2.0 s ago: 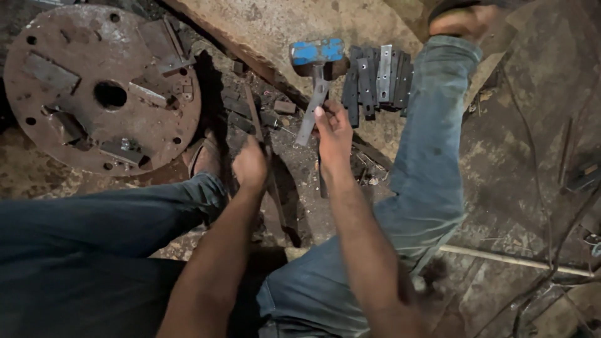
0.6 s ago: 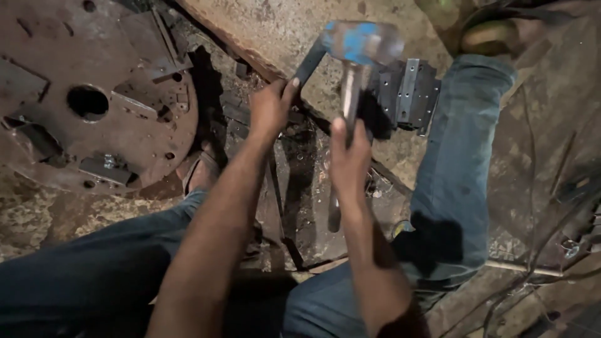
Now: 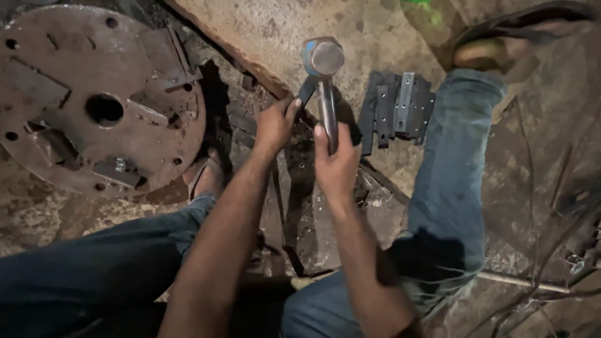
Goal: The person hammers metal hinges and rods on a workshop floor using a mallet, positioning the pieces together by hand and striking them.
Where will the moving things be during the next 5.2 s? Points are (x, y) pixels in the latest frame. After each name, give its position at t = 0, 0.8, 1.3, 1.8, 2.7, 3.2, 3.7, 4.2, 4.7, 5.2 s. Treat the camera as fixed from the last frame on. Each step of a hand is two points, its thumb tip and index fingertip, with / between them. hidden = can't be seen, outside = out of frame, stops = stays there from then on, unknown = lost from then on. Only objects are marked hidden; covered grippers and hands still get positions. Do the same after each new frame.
blue-headed hammer: (326, 94) (345, 112) (337, 105) (340, 104) (345, 90) (372, 108) (384, 120) (406, 131) stops
short flat metal hinge strip with holes: (305, 92) (315, 83) (310, 82) (314, 74) (307, 82) (296, 82) (296, 105) (310, 128) (349, 152) (360, 141)
long rusty metal bar: (277, 188) (277, 188) (277, 188) (277, 188) (277, 188) (277, 188) (277, 188) (277, 188) (284, 182) (383, 192)
left hand: (298, 103)/(293, 100) (304, 98)/(295, 109) (298, 99)/(290, 105) (300, 92)/(291, 99) (296, 95)/(290, 101) (288, 107)/(288, 112) (292, 132)/(294, 141) (281, 156)/(260, 154) (277, 163)/(263, 148) (349, 137)/(350, 121)
right hand: (319, 131)/(326, 132) (335, 147)/(336, 149) (330, 137)/(333, 142) (334, 141)/(333, 149) (331, 122)/(335, 122) (345, 132)/(352, 127) (345, 133)/(362, 114) (312, 126)/(313, 125) (351, 153)/(352, 147) (366, 151)/(361, 140)

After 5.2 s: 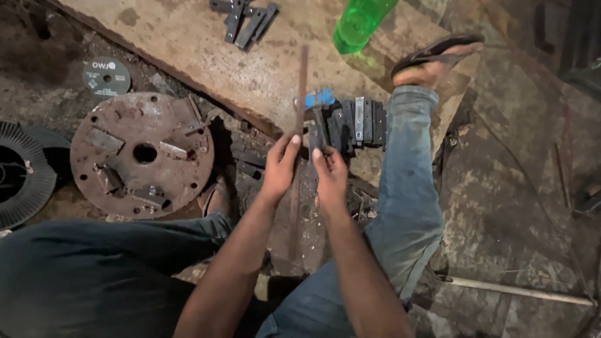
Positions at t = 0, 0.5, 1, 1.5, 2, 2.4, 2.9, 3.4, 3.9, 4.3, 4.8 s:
short flat metal hinge strip with holes: (314, 148) (311, 158) (312, 157) (328, 160) (316, 149) (310, 154) stops
long rusty metal bar: (299, 153) (301, 152) (303, 150) (300, 149) (301, 144) (300, 140) stops
right hand: (318, 153)/(317, 149) (311, 155)/(314, 149) (313, 154)/(313, 147) (342, 151)/(328, 151) (316, 153)/(321, 137) (312, 154)/(316, 141) (312, 154)/(317, 139) (310, 155)/(313, 142) stops

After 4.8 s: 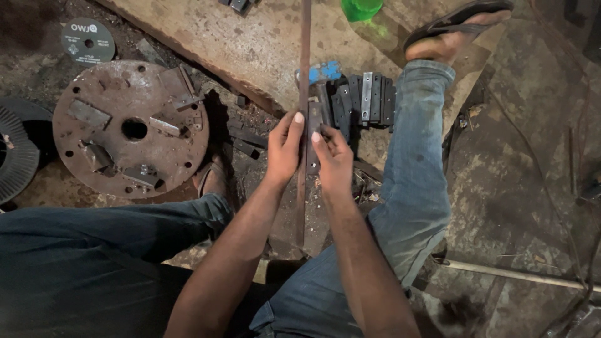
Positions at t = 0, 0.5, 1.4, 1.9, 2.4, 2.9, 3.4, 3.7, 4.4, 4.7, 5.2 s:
short flat metal hinge strip with holes: (315, 135) (311, 135) (309, 137) (311, 137) (309, 136) (310, 136) (307, 138) (307, 139) (309, 141) (304, 141) (283, 121)
long rusty metal bar: (303, 120) (302, 116) (300, 117) (301, 116) (300, 115) (301, 116) (298, 116) (298, 117) (271, 179) (269, 184) (272, 189)
left hand: (298, 117)/(305, 110) (298, 117)/(300, 105) (294, 112)/(304, 119) (295, 113)/(306, 115) (293, 112)/(306, 117) (293, 113)/(305, 115) (294, 115)/(301, 106) (294, 115)/(298, 105) (277, 181)/(266, 181) (271, 173)/(259, 172) (274, 137)/(278, 140)
right hand: (317, 136)/(319, 127) (311, 139)/(316, 126) (312, 140)/(312, 124) (314, 138)/(314, 124) (314, 137)/(312, 123) (314, 138)/(312, 124) (308, 142)/(311, 126) (308, 142)/(311, 127) (306, 145)/(315, 136) (303, 144)/(312, 136) (309, 130)/(323, 119)

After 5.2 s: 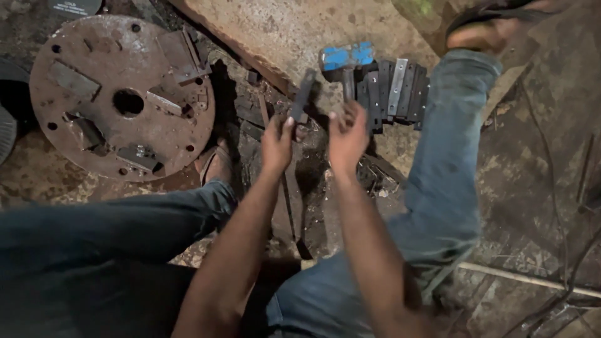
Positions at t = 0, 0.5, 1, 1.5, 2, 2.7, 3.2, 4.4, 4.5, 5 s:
blue-headed hammer: (348, 86) (341, 81) (328, 86) (312, 83) (322, 79) (323, 61) (322, 84) (335, 75) (339, 75) (348, 68)
short flat metal hinge strip with holes: (301, 100) (298, 68) (306, 61) (310, 66) (309, 66) (307, 72) (308, 69) (304, 73) (302, 76) (300, 95)
left hand: (291, 119)/(293, 120) (283, 88)/(278, 94) (293, 78)/(291, 90) (296, 82)/(295, 91) (294, 84)/(293, 93) (292, 86)/(291, 97) (292, 85)/(292, 93) (288, 94)/(289, 100) (289, 98)/(290, 99) (296, 124)/(300, 126)
right hand: (333, 115)/(349, 104) (339, 118)/(355, 104) (324, 118)/(329, 122) (312, 114)/(321, 116) (320, 109)/(330, 103) (321, 90)/(331, 86) (321, 118)/(330, 115) (332, 104)/(348, 98) (337, 107)/(353, 100) (343, 99)/(359, 92)

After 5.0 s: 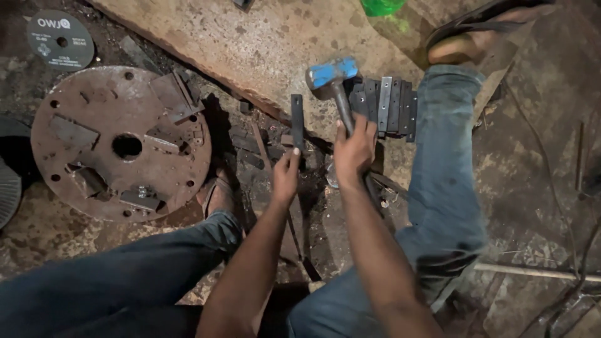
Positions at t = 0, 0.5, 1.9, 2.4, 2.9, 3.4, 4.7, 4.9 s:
short flat metal hinge strip with holes: (298, 124) (312, 130) (327, 148) (328, 152) (324, 151) (326, 150) (324, 148) (320, 149)
long rusty metal bar: (280, 195) (280, 195) (330, 146) (332, 145) (326, 137) (330, 139) (301, 144) (281, 172)
left hand: (297, 152)/(300, 153) (320, 161)/(312, 158) (324, 134)/(322, 131) (325, 135)/(321, 124) (316, 128)/(317, 121) (322, 129)/(322, 121) (297, 133)/(293, 127) (278, 160)/(270, 159)
right hand: (339, 126)/(354, 118) (308, 136)/(319, 124) (329, 158)/(326, 138) (329, 158)/(326, 136) (325, 159)/(324, 138) (328, 159)/(326, 137) (320, 156)/(324, 140) (322, 152)/(324, 138)

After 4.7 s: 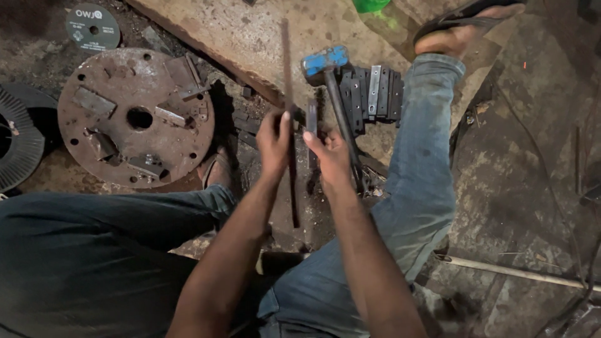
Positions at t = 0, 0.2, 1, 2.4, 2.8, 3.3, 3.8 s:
blue-headed hammer: (333, 88) (333, 88) (333, 88) (302, 109) (304, 104) (308, 96) (315, 98)
short flat metal hinge strip with holes: (312, 131) (309, 135) (302, 119) (293, 88) (292, 93) (292, 98) (278, 118)
long rusty metal bar: (290, 126) (275, 158) (254, 163) stops
left hand: (287, 116)/(284, 113) (273, 147)/(266, 147) (287, 132)/(298, 140) (281, 104)/(283, 111) (281, 105)/(284, 111) (281, 113)/(284, 118) (277, 142)/(281, 151)
right hand: (307, 137)/(313, 125) (310, 135)/(315, 126) (301, 122)/(308, 114) (294, 125)/(304, 128) (294, 124)/(305, 128) (299, 112)/(307, 117) (311, 118)/(323, 106)

